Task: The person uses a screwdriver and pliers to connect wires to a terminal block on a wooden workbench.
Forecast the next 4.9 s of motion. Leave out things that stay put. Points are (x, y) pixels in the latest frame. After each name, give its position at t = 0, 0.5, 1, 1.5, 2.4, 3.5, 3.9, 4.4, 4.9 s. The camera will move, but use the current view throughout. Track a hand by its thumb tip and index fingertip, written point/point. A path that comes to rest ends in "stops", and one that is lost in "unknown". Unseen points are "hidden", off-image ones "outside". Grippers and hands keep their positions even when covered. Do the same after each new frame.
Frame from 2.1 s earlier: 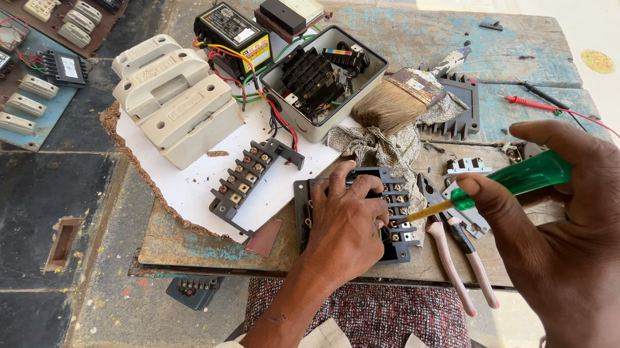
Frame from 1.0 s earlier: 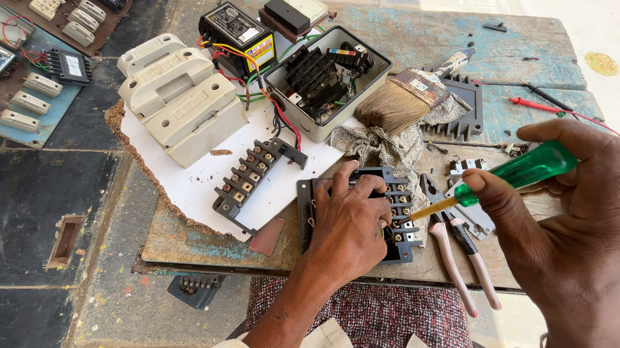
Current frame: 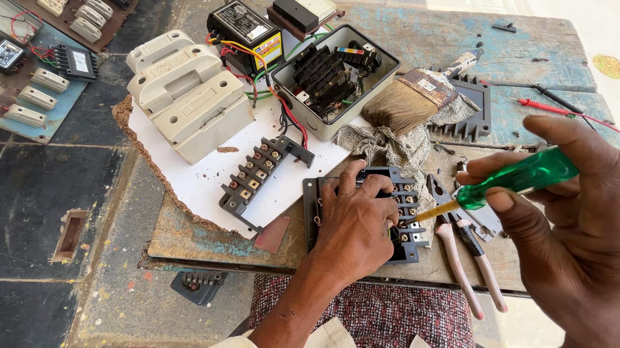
green-handled screwdriver: (490, 189) (491, 186) (500, 194) (492, 184) (500, 168) (541, 207) (497, 182) (511, 182) (500, 177)
left hand: (379, 231)/(392, 229) (377, 232)/(389, 231) (378, 228)/(391, 227) (377, 227)/(387, 225) (379, 225)/(388, 219) (463, 231)/(468, 222) (446, 218)/(455, 201) (458, 218)/(465, 205) (450, 206)/(454, 200)
right hand: (493, 193)/(535, 127) (501, 191)/(537, 120) (492, 170)/(546, 128) (477, 171)/(539, 115) (542, 149)/(522, 122) outside/(538, 205) (592, 108)/(490, 180) (607, 93)/(503, 174) outside/(492, 151)

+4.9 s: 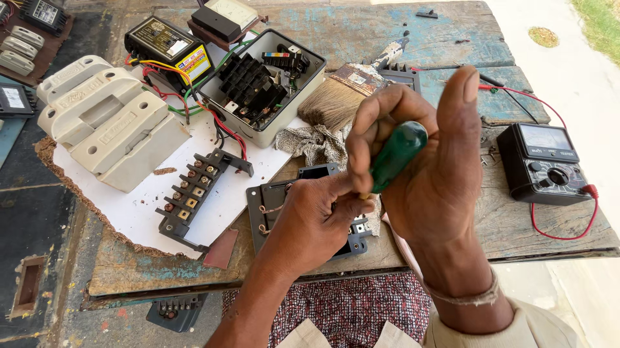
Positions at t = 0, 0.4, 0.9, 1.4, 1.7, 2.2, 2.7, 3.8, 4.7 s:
green-handled screwdriver: (386, 169) (390, 170) (389, 166) (398, 162) (391, 161) (400, 157) (437, 163) (417, 169) (468, 189)
left hand: (370, 198)/(375, 192) (372, 199)/(372, 194) (377, 205)/(366, 195) (373, 209)/(365, 191) (375, 203)/(357, 193) (360, 210)/(363, 190) (330, 220)/(347, 213) (329, 214)/(353, 215) (337, 216)/(351, 213)
right hand: (471, 89)/(374, 145) (480, 86)/(383, 136) (485, 91)/(389, 147) (491, 83)/(393, 160) (492, 106)/(394, 150) (490, 96)/(392, 154) (545, 96)/(440, 154) (543, 117)/(425, 186) (616, 140)/(491, 185)

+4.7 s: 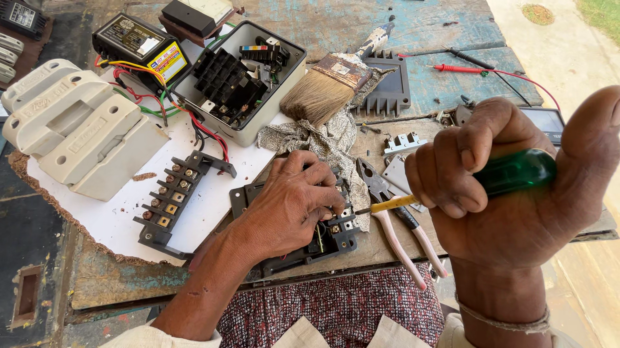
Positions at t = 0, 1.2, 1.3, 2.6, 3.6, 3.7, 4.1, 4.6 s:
green-handled screwdriver: (455, 187) (442, 183) (445, 182) (454, 205) (449, 212) stops
left hand: (325, 216)/(339, 213) (326, 220)/(330, 213) (326, 219)/(330, 211) (336, 250)/(339, 219) (332, 248)/(334, 230) (335, 251)/(336, 230) (337, 231)/(336, 223) (336, 228)/(334, 223)
right hand: (614, 130)/(480, 183) (574, 127)/(494, 172) (583, 123)/(499, 173) (565, 167)/(505, 195) (553, 182)/(508, 212) (551, 182)/(510, 213) (563, 182)/(513, 214) (572, 182)/(517, 211)

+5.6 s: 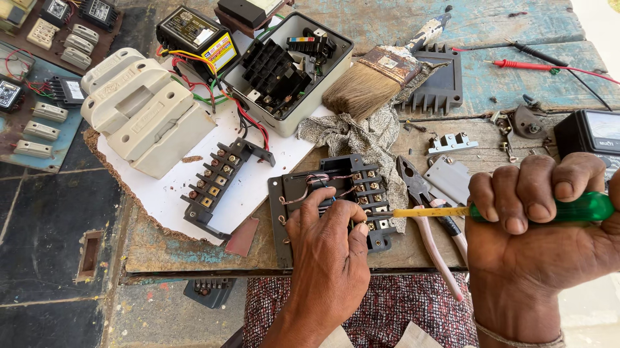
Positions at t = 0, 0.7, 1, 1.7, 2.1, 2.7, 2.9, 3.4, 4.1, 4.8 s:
green-handled screwdriver: (489, 211) (491, 207) (489, 207) (501, 207) (586, 204) outside outside (619, 254) (541, 246) (479, 256)
small terminal screw with washer: hidden (363, 215) (362, 215) (370, 211) (434, 197) (488, 184) stops
small metal screw: hidden hidden hidden hidden hidden (495, 208) (495, 208) (497, 205) (481, 204) (447, 221)
left hand: (364, 231)/(363, 220) (362, 226)/(363, 220) (362, 225)/(363, 219) (367, 222)/(369, 209) (440, 205)/(444, 191) (494, 179)/(499, 175) (490, 180)/(494, 176) (479, 205)/(488, 187) (490, 211)/(496, 192) (438, 229)/(445, 209)
right hand: outside/(558, 215) outside/(557, 211) outside/(556, 211) outside/(575, 212) outside outside outside (522, 201)/(530, 195) (501, 204)/(493, 206) (460, 218)/(446, 220)

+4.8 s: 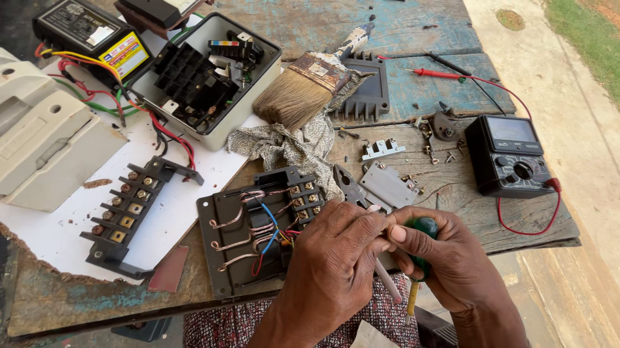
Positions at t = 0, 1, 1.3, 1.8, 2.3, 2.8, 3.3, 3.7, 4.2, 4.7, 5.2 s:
green-handled screwdriver: (418, 263) (350, 232) (353, 230) (343, 230) (365, 247) (332, 225) (334, 226) (331, 231) (328, 232) (339, 230) (336, 229)
small metal screw: (387, 228) (313, 225) (314, 220) (308, 227) (301, 226) (300, 224) (299, 225) (296, 227) (296, 226) (303, 223) (301, 221)
left hand: (381, 243)/(387, 222) (284, 239)/(285, 229) (282, 235)/(286, 228) (287, 234)/(289, 219) (285, 233)/(287, 221) (285, 233)/(285, 226) (283, 235)/(285, 226) (285, 233)/(286, 223) stops
right hand: (400, 226)/(386, 228) (309, 228)/(319, 225) (310, 222)/(323, 228) (305, 228)/(318, 222) (302, 232)/(317, 225) (298, 228)/(313, 225) (299, 229)/(317, 226) (294, 228)/(311, 222) (295, 228)/(307, 219) (303, 221)/(315, 219) (306, 221)/(319, 218)

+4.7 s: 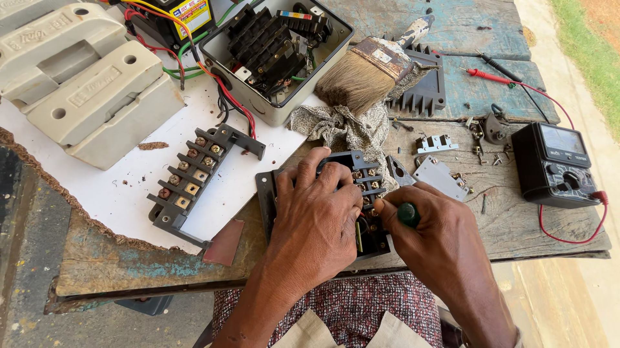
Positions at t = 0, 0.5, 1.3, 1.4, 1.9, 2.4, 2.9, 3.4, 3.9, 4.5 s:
green-handled screwdriver: (413, 219) (408, 218) (404, 219) (404, 218) (578, 181) (492, 175) (507, 173) (502, 172) (512, 180) (507, 185)
right hand: (376, 207)/(383, 206) (378, 208)/(387, 205) (372, 214)/(379, 206) (370, 211)/(385, 210) outside outside/(552, 142) (535, 164)/(548, 86) (499, 160)/(545, 104) (500, 174)/(526, 100) (493, 183)/(514, 107)

